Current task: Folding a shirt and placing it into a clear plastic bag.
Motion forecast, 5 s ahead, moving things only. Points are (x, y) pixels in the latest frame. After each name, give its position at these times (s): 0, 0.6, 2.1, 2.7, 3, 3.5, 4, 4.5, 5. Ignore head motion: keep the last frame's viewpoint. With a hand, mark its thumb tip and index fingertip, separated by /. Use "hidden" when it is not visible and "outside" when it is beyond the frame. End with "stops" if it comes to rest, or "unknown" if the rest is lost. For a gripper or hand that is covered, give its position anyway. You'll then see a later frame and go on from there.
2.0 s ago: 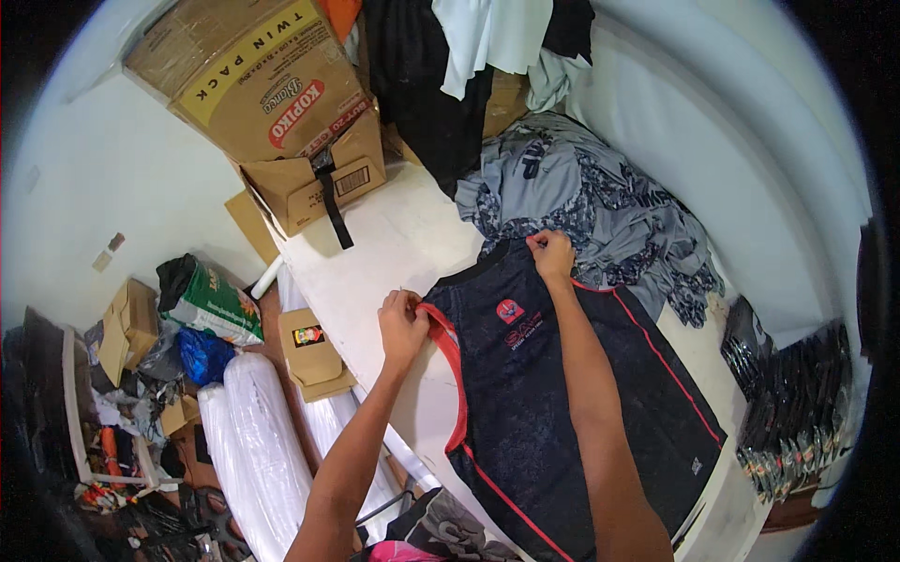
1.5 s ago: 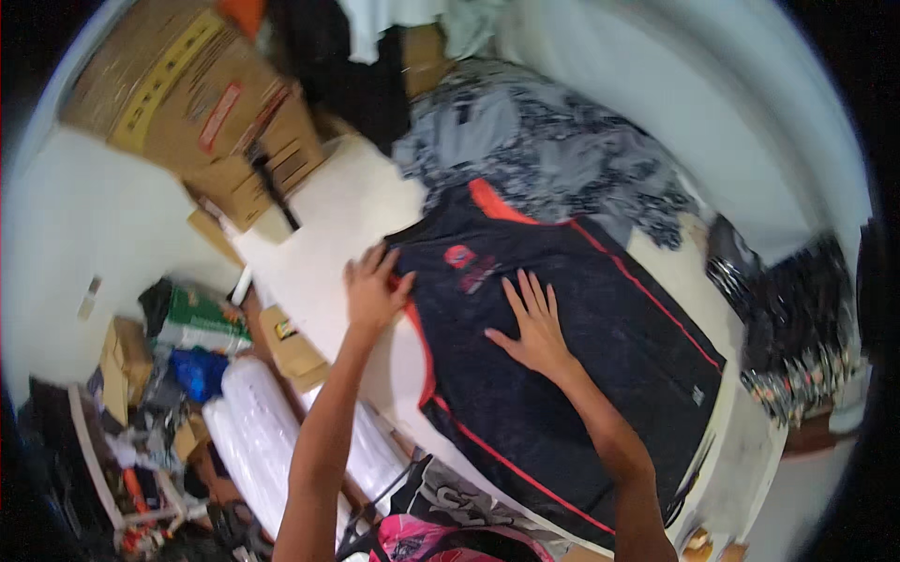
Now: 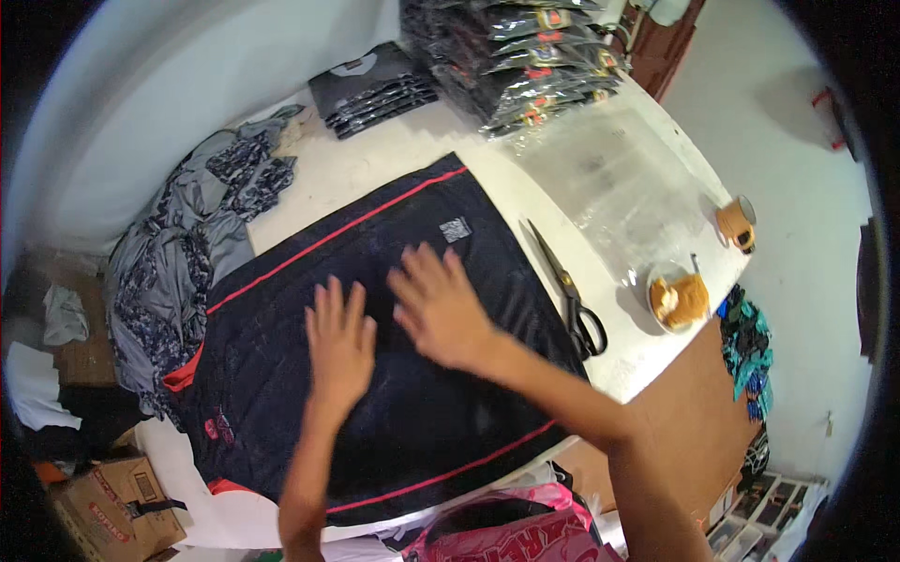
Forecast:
black sleeveless shirt with red trim: (382, 351) (380, 378) (338, 404) (339, 397) (343, 381) (357, 378) (354, 369) (350, 357) (347, 347)
left hand: (370, 324)/(355, 287) (442, 462)/(413, 429) (334, 521)/(325, 505) (317, 522)/(312, 515) (306, 523)/(301, 515) (294, 516)/(287, 510) (248, 450)/(242, 444) (246, 412)/(243, 407) (244, 405)/(240, 404)
right hand: (403, 313)/(397, 275) (486, 429)/(486, 402) (568, 422)/(555, 407) (577, 420)/(568, 397) (584, 408)/(571, 399) (586, 410)/(573, 394) (561, 314)/(560, 304) (529, 270)/(528, 259) (520, 258)/(523, 248)

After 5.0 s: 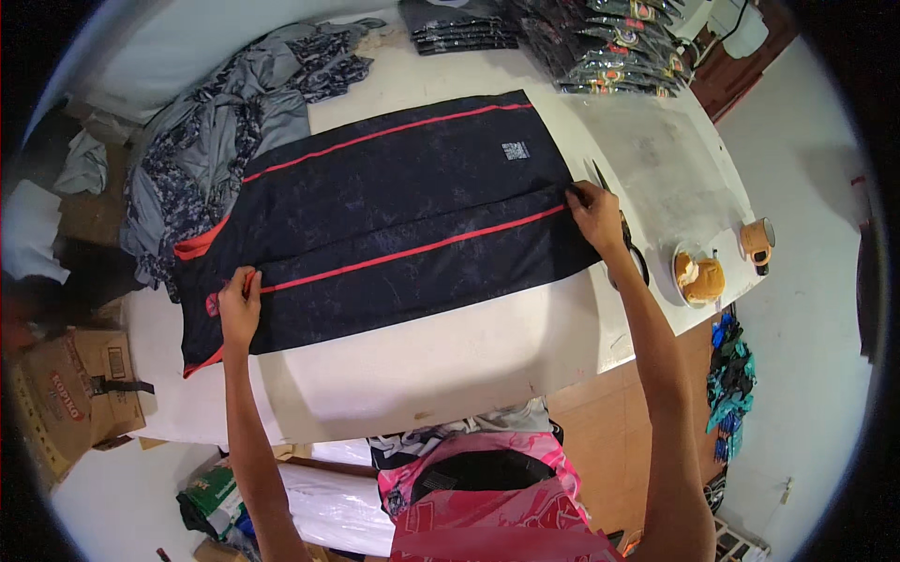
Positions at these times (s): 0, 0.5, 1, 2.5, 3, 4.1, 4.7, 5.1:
black sleeveless shirt with red trim: (387, 228) (381, 221) (336, 238) (344, 227) (360, 220) stops
left hand: (256, 274)/(252, 272) (392, 287)/(367, 251) (341, 298)/(307, 277) (313, 276)/(296, 254) (272, 262)/(267, 259) (297, 302)/(270, 275) (228, 315)/(207, 301) (309, 304)/(276, 278)
right hand: (568, 193)/(572, 187) (465, 263)/(461, 226) (394, 284)/(382, 251) (374, 303)/(363, 265) (517, 185)/(511, 172) (501, 232)/(515, 189) (521, 226)/(533, 186) (497, 224)/(521, 185)

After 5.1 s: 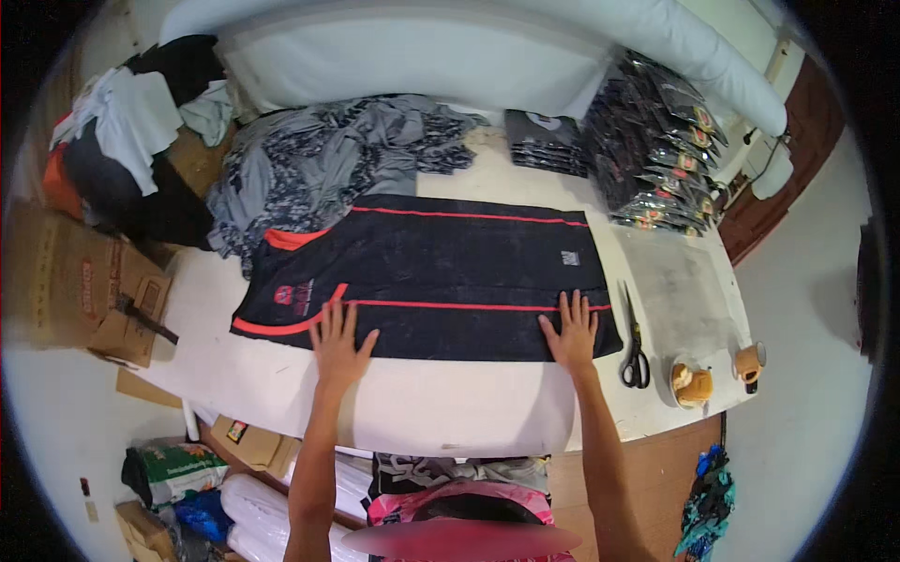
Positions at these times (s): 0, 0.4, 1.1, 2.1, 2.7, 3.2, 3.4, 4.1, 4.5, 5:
black sleeveless shirt with red trim: (436, 284) (447, 332) (427, 335) (448, 346) (454, 365) (444, 366) (437, 368) (438, 371) (428, 369) (410, 368)
left hand: (372, 337)/(352, 305) (352, 389)/(327, 356) (376, 336)/(368, 309) (327, 270)/(322, 265) (326, 346)/(330, 338) (322, 357)/(326, 347) (324, 367)/(326, 359) (391, 371)/(396, 343) (334, 370)/(335, 354) (303, 326)/(306, 304)
right hand: (541, 321)/(567, 295) (535, 383)/(570, 353) (579, 307)/(586, 283) (611, 288)/(606, 272) (599, 374)/(599, 349) (607, 375)/(608, 364) (607, 377)/(608, 367) (522, 368)/(527, 344) (560, 376)/(556, 368) (496, 364)/(512, 330)

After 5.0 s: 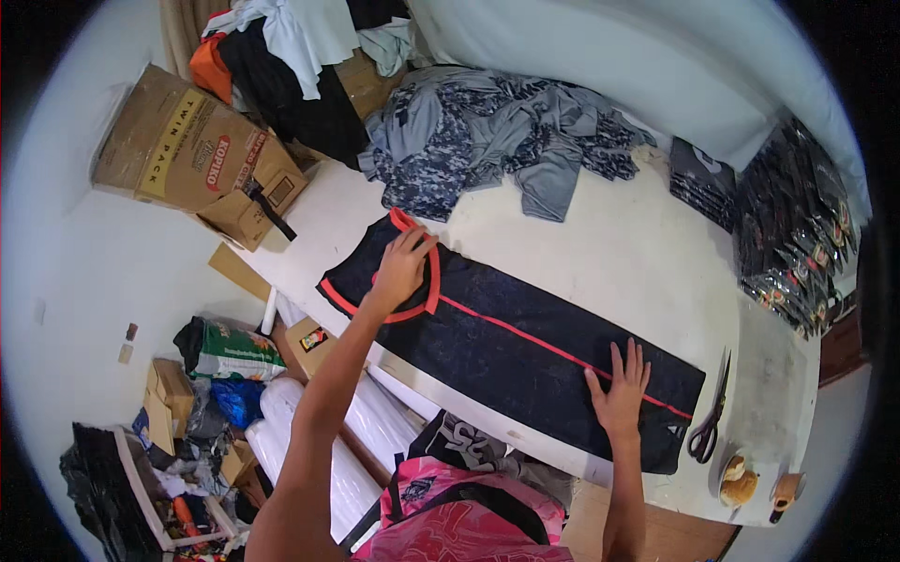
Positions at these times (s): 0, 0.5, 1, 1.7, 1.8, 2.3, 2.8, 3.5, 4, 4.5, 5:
black sleeveless shirt with red trim: (513, 343) (515, 340) (521, 344) (535, 350) (538, 350) (561, 360) (569, 361) (570, 358) (568, 359) (565, 358) (527, 337)
left hand: (426, 263)/(437, 244) (413, 245)/(418, 235) (405, 245)/(398, 228) (418, 241)/(398, 225) (394, 238)/(374, 222) (467, 331)/(476, 316) (498, 335)/(503, 328) (566, 378)/(572, 369) (572, 384)/(579, 371) (573, 386)/(582, 370) (552, 383)/(556, 366)
right hand: (591, 374)/(619, 347) (602, 366)/(631, 338) (603, 365)/(632, 338) (569, 354)/(600, 329) (596, 362)/(629, 340) (657, 423)/(668, 401) (683, 410)/(695, 407) (683, 414)/(689, 420) (672, 430)/(676, 423) (678, 405)/(687, 416) (710, 393)/(719, 402)

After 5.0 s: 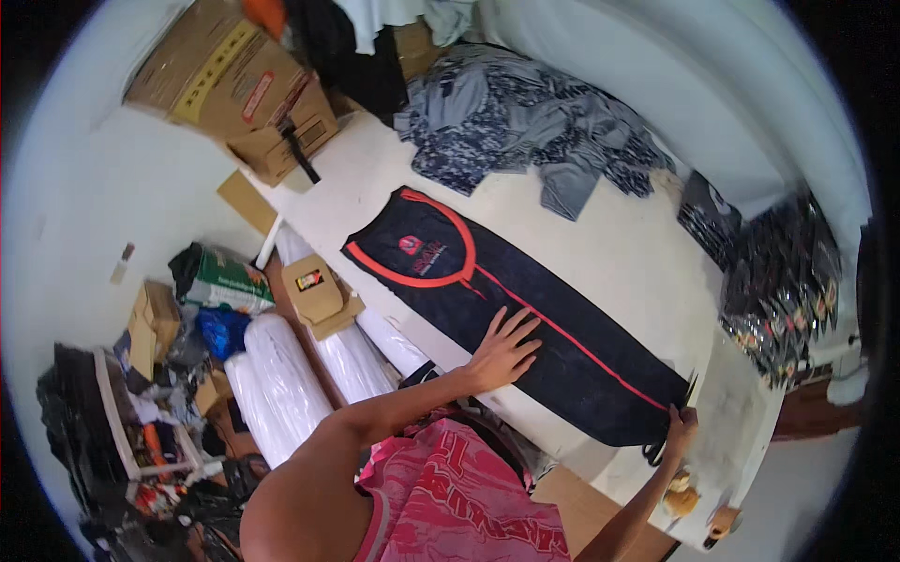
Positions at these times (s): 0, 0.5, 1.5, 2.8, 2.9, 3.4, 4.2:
black sleeveless shirt with red trim: (517, 316) (569, 340) (572, 322) (588, 324) (583, 326) stops
left hand: (534, 362)/(540, 347) (552, 379)/(557, 363) (529, 366)/(527, 356) (516, 314)/(507, 318) (509, 320)/(499, 324) (492, 334)/(485, 330) (495, 371)/(511, 334)
right hand: (670, 407)/(677, 417) (739, 386)/(746, 396) (624, 370)/(641, 347) (578, 399)/(572, 409) (568, 401)/(560, 409) (559, 413)/(555, 421) (530, 412)/(556, 391)

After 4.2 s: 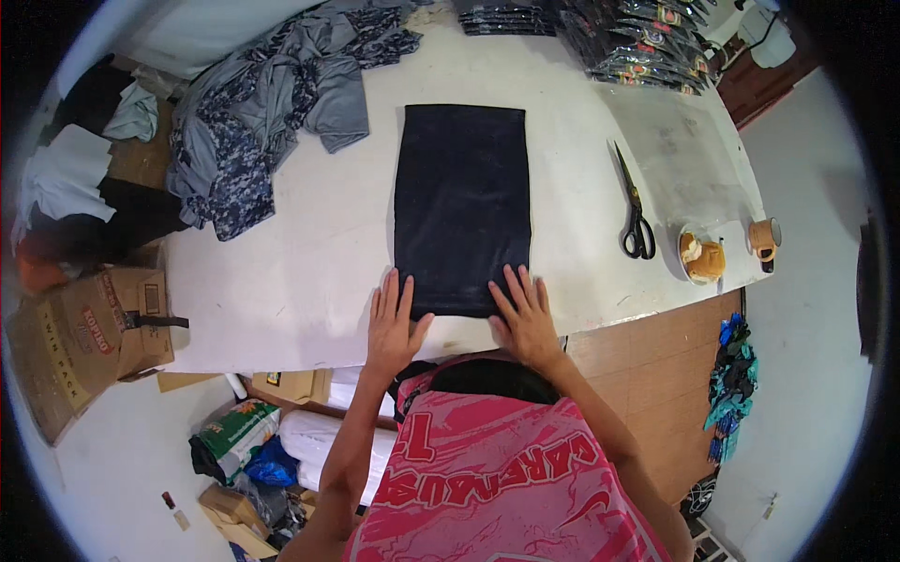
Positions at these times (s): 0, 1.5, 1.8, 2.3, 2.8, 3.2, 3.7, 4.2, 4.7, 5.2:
black sleeveless shirt with red trim: (461, 211) (472, 192) (473, 200) (480, 193) (446, 217) (438, 234) stops
left hand: (430, 315)/(410, 277) (450, 292)/(444, 287) (478, 318)/(478, 315) (395, 141)/(383, 140) (346, 203)/(339, 207) (329, 257)/(325, 257) (332, 246)/(327, 251) (322, 250)/(321, 261) (318, 250)/(318, 257) (327, 246)/(322, 257)
right hand: (494, 316)/(496, 280) (563, 253)/(563, 256) (539, 265)/(571, 241) (533, 248)/(571, 210) (531, 252)/(556, 213) (545, 259)/(555, 256) (530, 252)/(537, 243) (545, 237)/(558, 233) (545, 273)/(552, 273) (537, 244)/(542, 203)

